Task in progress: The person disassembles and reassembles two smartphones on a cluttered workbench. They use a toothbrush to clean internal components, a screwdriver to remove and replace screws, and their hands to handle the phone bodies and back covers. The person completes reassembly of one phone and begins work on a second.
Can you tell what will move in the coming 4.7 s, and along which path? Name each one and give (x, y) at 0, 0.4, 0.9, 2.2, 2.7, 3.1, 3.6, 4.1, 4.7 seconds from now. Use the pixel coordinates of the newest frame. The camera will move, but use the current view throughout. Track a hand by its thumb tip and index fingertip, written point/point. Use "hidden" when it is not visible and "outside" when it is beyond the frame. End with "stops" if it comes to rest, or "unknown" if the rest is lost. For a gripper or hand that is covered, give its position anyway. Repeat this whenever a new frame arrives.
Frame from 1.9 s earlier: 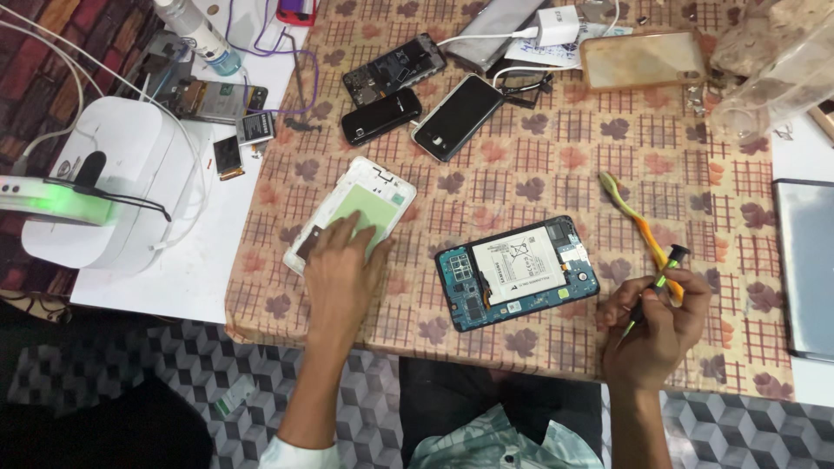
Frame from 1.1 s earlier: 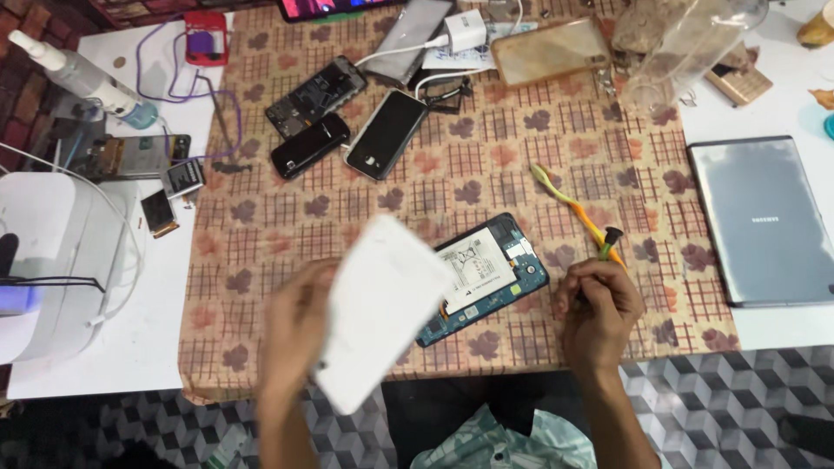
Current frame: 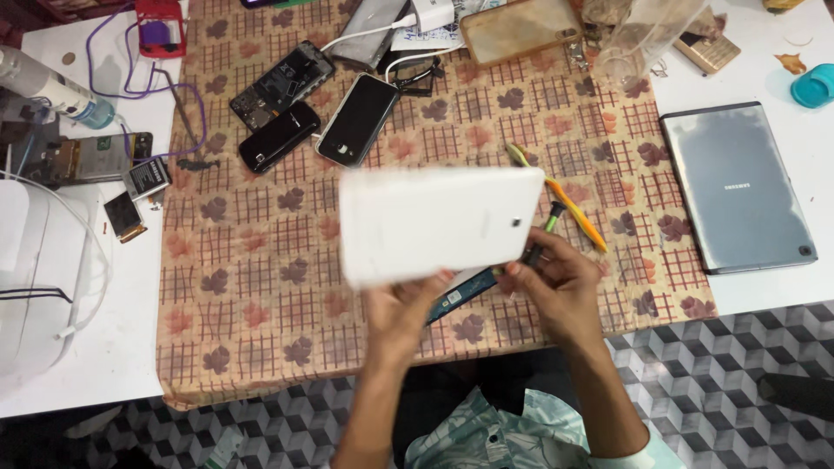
white tablet back cover: (440, 225) (452, 263) (450, 264) (441, 266) (454, 258) (514, 268) (551, 242) (552, 258) (520, 272)
tablet body with blue circuit board: (456, 293) (456, 293) hidden hidden (380, 318) (429, 271) stops
black and green screwdriver: (545, 234) (561, 227) (558, 246) (535, 247) (530, 244) (552, 241) stops
left hand: (447, 273)/(437, 258) (387, 319)/(355, 278) (391, 290)/(367, 263) (401, 309)/(363, 258) (442, 332)/(397, 243) (417, 317)/(359, 246) (402, 300)/(383, 259) (381, 292)/(375, 239) (397, 304)/(364, 241)
right hand: (512, 265)/(518, 232) (534, 251)/(531, 227) (525, 262)/(528, 248) (503, 291)/(512, 252) (500, 287)/(514, 232) (531, 269)/(532, 234) (532, 261)/(550, 225) (527, 253)/(534, 247) (526, 269)/(535, 235)

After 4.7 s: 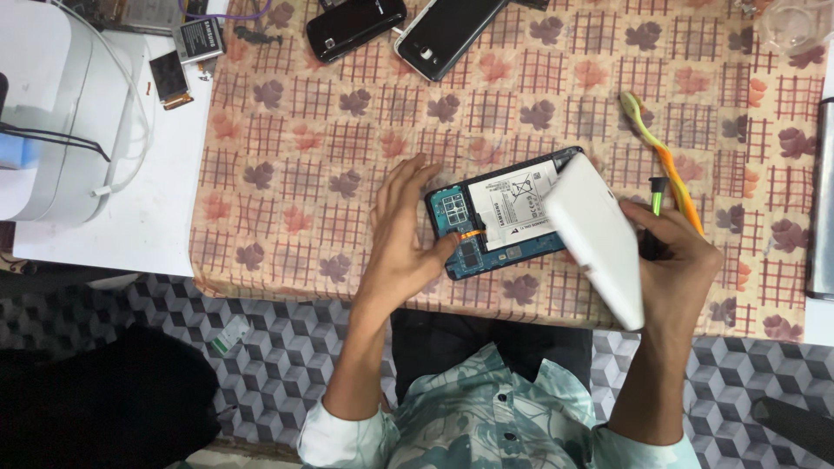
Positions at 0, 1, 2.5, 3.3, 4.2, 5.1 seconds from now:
white tablet back cover: (597, 238) (530, 209) (254, 179) (275, 163) (270, 182) (270, 182)
tablet body with blue circuit board: (511, 215) (453, 235) (299, 155) hidden hidden (215, 227)
black and green screwdriver: (654, 214) (634, 208) (619, 217) (603, 222) (789, 198) (681, 230)
black phone back cover: (450, 29) (450, 29) (450, 29) (450, 29) (450, 29) (553, 141)
white and silver smartphone body: (450, 31) (450, 31) (450, 31) (450, 31) (450, 31) (555, 148)
left hand: (454, 242)/(435, 166) (446, 264)/(448, 168) (309, 219)/(204, 198) (318, 203)/(260, 156) (314, 140)/(260, 101) (546, 183)/(545, 124)
right hand: (605, 236)/(628, 200) (556, 252)/(621, 203) (588, 234)/(598, 205) (582, 240)/(588, 219) (809, 208)/(789, 178) (688, 238)/(679, 219)

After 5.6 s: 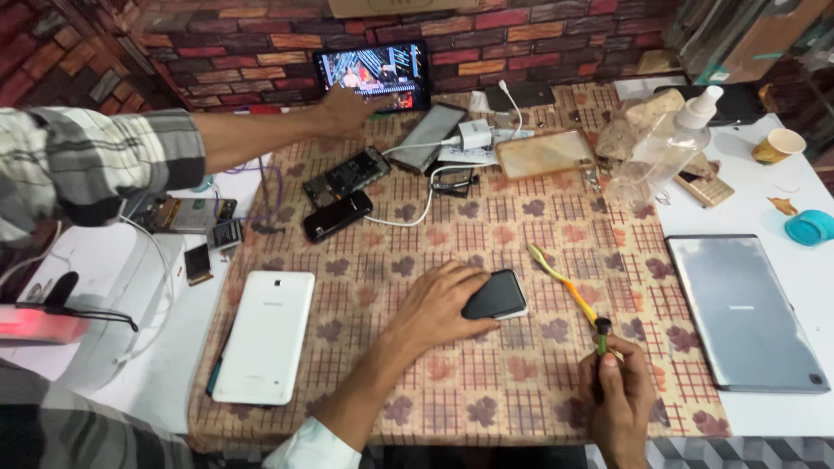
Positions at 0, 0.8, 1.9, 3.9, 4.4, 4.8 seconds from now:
black and green screwdriver: (602, 352) (596, 351) (593, 356) (598, 378) (608, 371) (603, 377)
black phone back cover: (482, 297) (483, 293) (480, 298) (473, 312) stops
left hand: (493, 329)/(484, 274) (490, 321)/(483, 275) (485, 326)/(476, 279) (402, 136)/(389, 106) (329, 434)/(309, 432) (473, 353)/(448, 294)
right hand: (609, 355)/(601, 341) (603, 356)/(596, 341) (602, 364)/(593, 348) (611, 380)/(588, 371) (623, 375)/(607, 364) (616, 380)/(599, 367)

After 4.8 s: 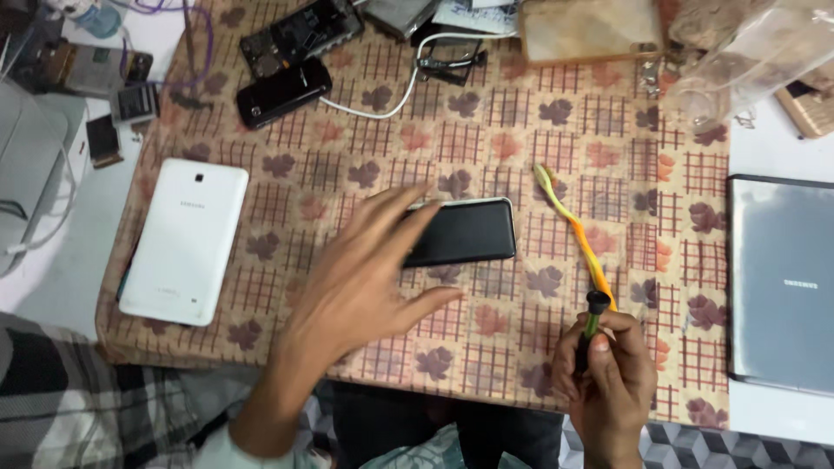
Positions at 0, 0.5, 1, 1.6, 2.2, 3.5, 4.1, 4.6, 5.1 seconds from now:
black and green screwdriver: (589, 331) (567, 268) (576, 256) (574, 253) stops
orange and yellow toothbrush: (579, 234) (571, 214) (644, 170) stops
black phone back cover: (451, 233) (459, 253) (462, 246) (435, 185) (412, 161) (398, 162) stops
white and silver smartphone body: (451, 232) (460, 252) (463, 248) (445, 244) (445, 244) (451, 237) stops
left hand: (441, 288)/(420, 213) (452, 296)/(463, 204) (447, 280)/(465, 211) (423, 198)/(439, 180) (445, 215)/(431, 182) (450, 277)/(445, 215) stops
right hand: (605, 337)/(588, 318) (552, 275)/(564, 250) (565, 263)/(583, 236) (563, 263)/(577, 238) (562, 259)/(575, 233) stops

